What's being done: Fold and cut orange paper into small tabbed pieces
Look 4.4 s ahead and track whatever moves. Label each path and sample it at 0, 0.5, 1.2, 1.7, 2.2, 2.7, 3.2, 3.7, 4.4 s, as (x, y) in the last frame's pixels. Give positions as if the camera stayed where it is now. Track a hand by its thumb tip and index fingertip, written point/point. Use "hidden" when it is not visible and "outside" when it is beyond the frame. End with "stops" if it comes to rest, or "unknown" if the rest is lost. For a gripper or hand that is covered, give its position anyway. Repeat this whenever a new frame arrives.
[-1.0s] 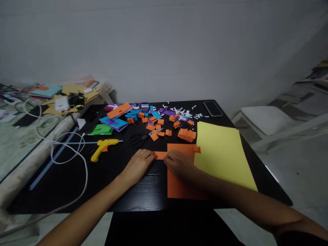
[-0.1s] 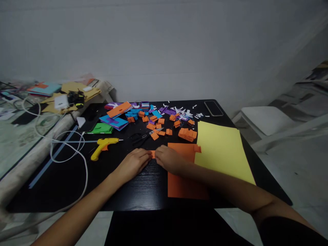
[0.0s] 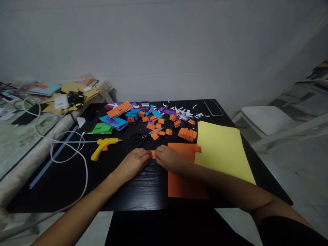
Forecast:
left hand: (150, 159)/(152, 158) (150, 159)/(152, 160) (150, 159)/(152, 160) (149, 159)/(151, 161) (150, 160)/(154, 158) (151, 161)/(154, 159) (149, 162)/(155, 157) (142, 162)/(145, 156) (155, 168)/(154, 156)
right hand: (156, 159)/(157, 160) (155, 159)/(157, 160) (157, 159)/(159, 161) (157, 159)/(158, 162) (158, 159)/(159, 162) (159, 166)/(158, 163) stops

